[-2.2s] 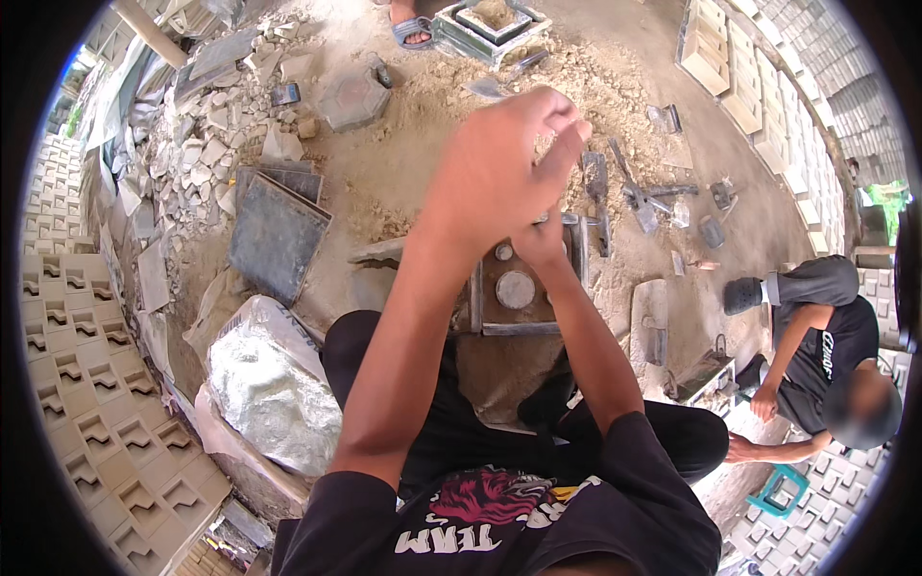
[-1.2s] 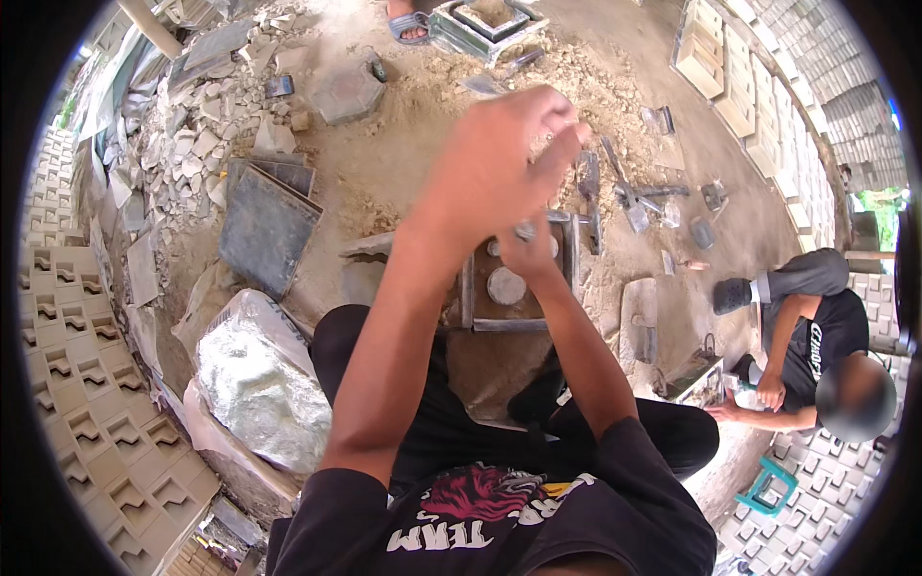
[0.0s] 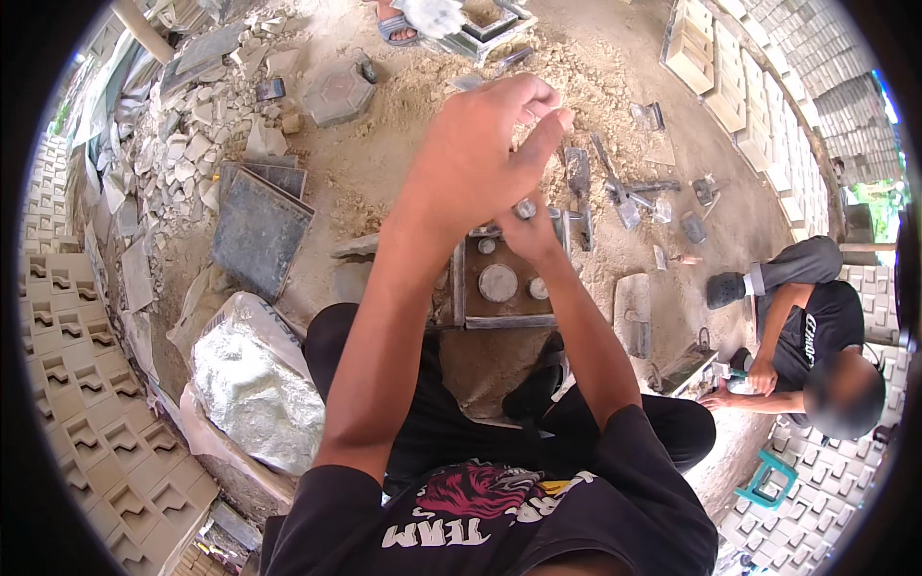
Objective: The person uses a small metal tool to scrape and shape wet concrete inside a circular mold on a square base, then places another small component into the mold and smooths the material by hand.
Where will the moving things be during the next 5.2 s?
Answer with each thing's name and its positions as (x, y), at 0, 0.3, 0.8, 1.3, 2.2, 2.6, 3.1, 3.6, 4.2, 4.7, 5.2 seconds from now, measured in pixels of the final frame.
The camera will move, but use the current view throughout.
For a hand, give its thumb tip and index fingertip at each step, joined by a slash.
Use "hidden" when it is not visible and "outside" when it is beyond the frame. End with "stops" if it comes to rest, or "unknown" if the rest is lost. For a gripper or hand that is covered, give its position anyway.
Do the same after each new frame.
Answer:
small metal tamping hammer: (519, 213) (526, 213) (519, 210) (523, 215) (545, 189) (572, 210) (588, 213) (598, 215) (601, 232) (598, 253) (594, 264)
left hand: (573, 130)/(551, 105) (577, 131)/(554, 115) (572, 127)/(551, 104) (559, 114)/(541, 93) (552, 93)/(539, 89) (559, 98)/(545, 92) (555, 107)/(540, 104) (560, 114)/(549, 110) (577, 130)/(563, 122) (597, 139)/(586, 131) (605, 161)/(599, 147)
right hand: (486, 204)/(483, 216) (497, 195)/(489, 203) (491, 196)/(491, 201) (496, 199)/(496, 208) (539, 157)/(536, 173) (563, 175)/(557, 194) (575, 180)/(570, 204) (587, 191)/(590, 217) (592, 207)/(583, 225) (604, 223)/(593, 254) (608, 231)/(601, 263)

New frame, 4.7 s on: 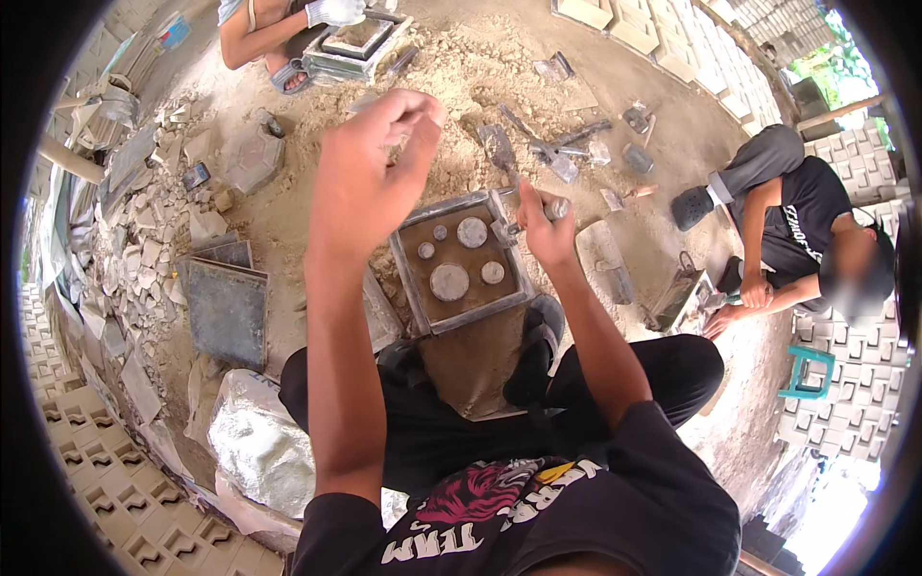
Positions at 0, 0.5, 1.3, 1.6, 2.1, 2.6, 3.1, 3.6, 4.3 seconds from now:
small metal tamping hammer: (529, 220) (531, 232) (511, 243) (505, 248) (484, 235) (466, 210) (462, 192) (471, 185) (432, 216)
left hand: (443, 116)/(437, 112) (459, 132)/(455, 122) (446, 131)/(441, 120) (452, 126)/(449, 115) (440, 128)/(433, 118) (436, 130)/(428, 122) (420, 116)/(414, 112) (406, 113)/(398, 107) (397, 107)/(383, 105)
right hand: (524, 189)/(525, 223) (534, 195)/(538, 229) (519, 212)/(514, 240) (511, 238)/(510, 239) (482, 222)/(489, 215) (461, 191)/(467, 188) (435, 165)/(440, 189) (437, 169)/(444, 191) (410, 209)/(423, 225)

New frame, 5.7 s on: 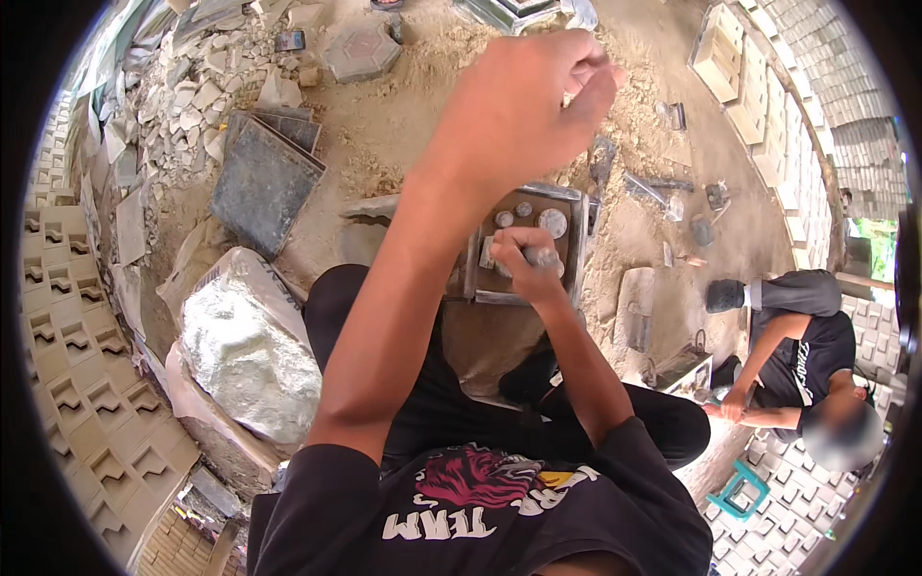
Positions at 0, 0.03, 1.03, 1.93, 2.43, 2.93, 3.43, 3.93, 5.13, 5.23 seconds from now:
small metal tamping hammer: (530, 256) (530, 263) (504, 300) (534, 220) (540, 234) (552, 228) (564, 217) (576, 191) (579, 174) (594, 168)
left hand: (617, 86)/(594, 71) (619, 88)/(597, 72) (629, 102)/(608, 84) (633, 112)/(615, 96) (634, 115)/(621, 99) (630, 116)/(613, 100) stops
right hand: (493, 247)/(518, 263) (492, 253)/(518, 270) (471, 311)/(499, 317) (531, 192)/(530, 218) (562, 213)/(546, 238) (574, 194)/(557, 224) (580, 191)/(565, 199) (556, 148)/(547, 173) (551, 148)/(547, 162) (572, 145)/(567, 163)

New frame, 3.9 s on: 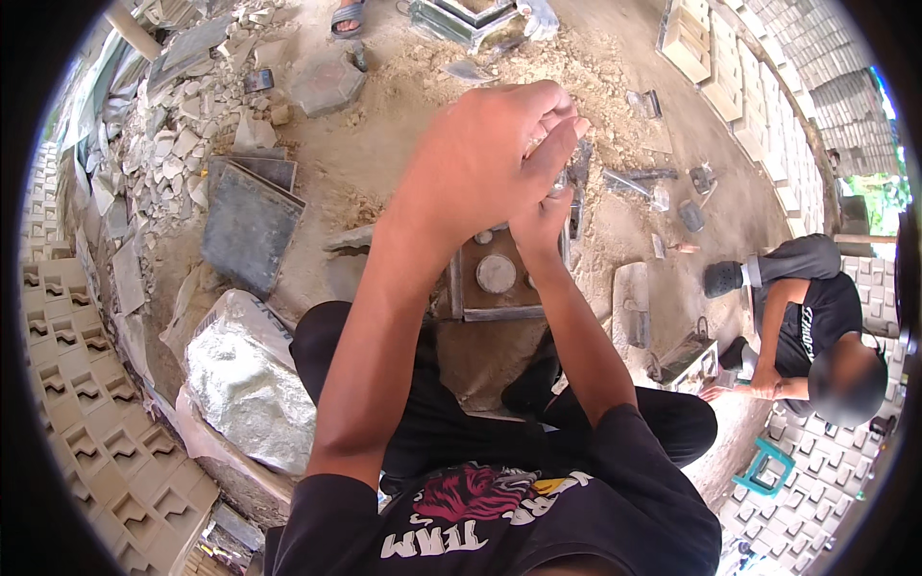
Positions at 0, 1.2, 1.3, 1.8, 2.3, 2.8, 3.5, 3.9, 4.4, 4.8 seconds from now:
small metal tamping hammer: (545, 199) (548, 181) (561, 172) (581, 183) (606, 229) (597, 246) (581, 214) (570, 206) (554, 229) (565, 231)
left hand: (570, 125)/(554, 112) (567, 122)/(553, 108) (570, 126)/(555, 110) (588, 139)/(577, 123) (612, 185)/(604, 171) (531, 189)/(524, 171) (600, 231)/(587, 209) (595, 206)/(577, 225) (584, 211)/(572, 237) (591, 206)/(576, 241)
right hand: (518, 159)/(514, 185) (516, 158)/(514, 173) (536, 152)/(534, 171) (599, 131)/(591, 161) (640, 188)/(617, 214) (623, 206)/(600, 232) (594, 167)/(597, 188) (647, 68)/(623, 87) (620, 188)/(641, 180) (639, 211)/(656, 208)

